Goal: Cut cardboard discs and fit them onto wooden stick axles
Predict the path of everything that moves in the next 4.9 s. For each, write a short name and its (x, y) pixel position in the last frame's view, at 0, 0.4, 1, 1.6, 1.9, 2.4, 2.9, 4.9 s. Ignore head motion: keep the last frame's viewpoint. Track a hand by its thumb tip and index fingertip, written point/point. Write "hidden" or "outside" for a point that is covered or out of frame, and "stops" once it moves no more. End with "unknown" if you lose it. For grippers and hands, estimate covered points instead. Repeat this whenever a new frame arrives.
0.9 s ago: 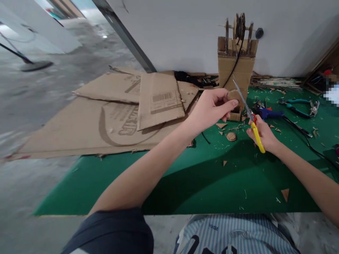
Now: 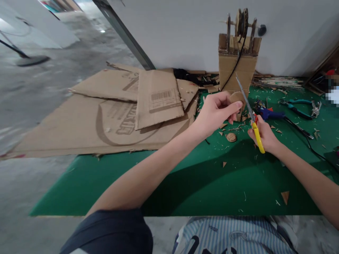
small cardboard disc: (236, 100) (233, 100) (231, 97) (234, 100) (233, 99) (231, 99) (229, 97) (231, 93)
left hand: (245, 104)/(233, 113) (239, 105)/(226, 112) (235, 101)/(226, 112) (240, 101)/(231, 113) (237, 102)/(225, 113) (232, 104)/(218, 109) (232, 103)/(216, 107) (242, 95)/(235, 102)

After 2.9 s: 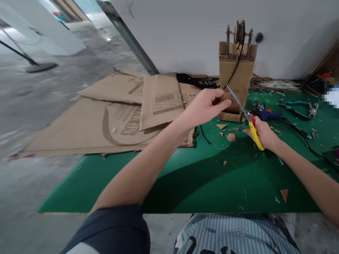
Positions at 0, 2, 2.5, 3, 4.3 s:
left hand: (231, 103)/(216, 108) (239, 96)/(234, 102) (242, 97)/(233, 105) (243, 99)/(231, 107) (234, 97)/(226, 101)

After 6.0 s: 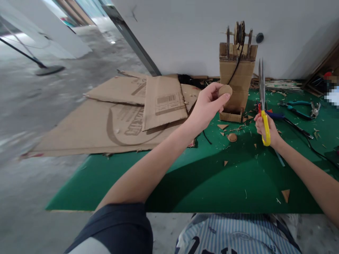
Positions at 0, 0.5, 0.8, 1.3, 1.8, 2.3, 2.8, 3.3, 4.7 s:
yellow and red handled scissors: (263, 108) (258, 112) (254, 114) (249, 117) stops
small cardboard disc: (226, 92) (225, 90) (226, 88) (226, 89) (229, 92) (229, 94) (229, 95) (227, 95) (227, 99)
left hand: (230, 95)/(228, 95) (229, 90)/(226, 93) (230, 89)/(226, 92) (230, 89)/(226, 94) (234, 93)/(226, 99) (236, 95)/(230, 100) (236, 94)/(231, 100) (236, 96)/(231, 101) (235, 104)/(229, 107)

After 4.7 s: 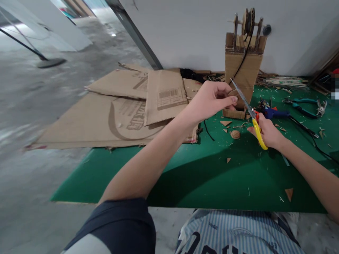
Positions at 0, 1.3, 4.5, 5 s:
left hand: (240, 100)/(234, 103) (244, 92)/(233, 101) (240, 94)/(234, 104) (246, 95)/(235, 106)

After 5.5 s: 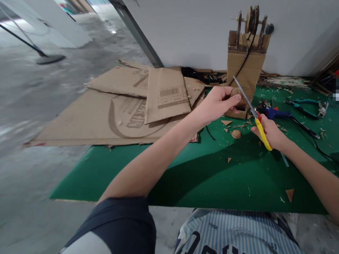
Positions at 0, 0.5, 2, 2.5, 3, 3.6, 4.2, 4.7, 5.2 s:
yellow and red handled scissors: (255, 116) (256, 116) (257, 115) hidden hidden (257, 117) (257, 116) (256, 115) (270, 104)
small cardboard disc: (236, 95) (236, 97) (238, 92) (240, 95) (238, 93) (238, 96) (238, 95) (235, 94) (230, 81)
left hand: (243, 96)/(234, 106) (241, 102)/(233, 108) (240, 94)/(238, 101) (242, 97)/(239, 105) (241, 95)/(238, 103) (243, 99)/(237, 108) (242, 100)/(235, 108) (238, 100)/(229, 107) (231, 81)/(229, 84)

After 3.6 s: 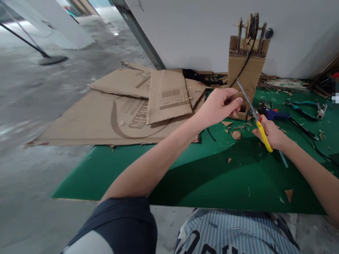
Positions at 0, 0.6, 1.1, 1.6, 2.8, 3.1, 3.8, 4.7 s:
yellow and red handled scissors: (257, 118) (256, 117) (256, 117) (269, 106) (280, 99) (279, 99) (274, 102) (276, 101)
small cardboard disc: (238, 97) (238, 96) (234, 95) (230, 83) (241, 131) (239, 132) (238, 133) (209, 108)
small cardboard disc: (237, 135) (237, 135) (237, 135) (237, 135) (238, 135) (238, 136) (237, 135) (208, 110)
left hand: (244, 100)/(237, 109) (242, 101)/(235, 109) (239, 102)/(230, 108) (231, 83)/(229, 86) (236, 136)/(240, 133) (239, 142)/(240, 130) (236, 140)/(242, 132) (209, 114)/(211, 108)
right hand: (249, 132)/(259, 125) (249, 130)/(259, 125) (248, 130)/(258, 126) (260, 116)/(260, 120) (283, 106)/(267, 116) (281, 106)/(266, 116) (274, 111)/(263, 118) (276, 108)/(264, 117)

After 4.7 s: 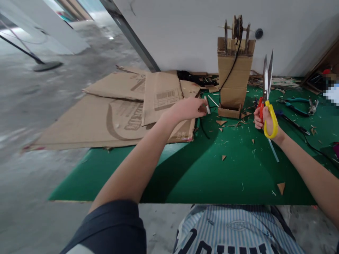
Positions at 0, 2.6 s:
yellow and red handled scissors: (266, 98) (243, 117)
cardboard piece with barcode: (162, 96) (157, 25)
left hand: (204, 114)/(206, 108) (124, 32)/(125, 31)
right hand: (266, 105)/(256, 114) (240, 131)/(246, 126)

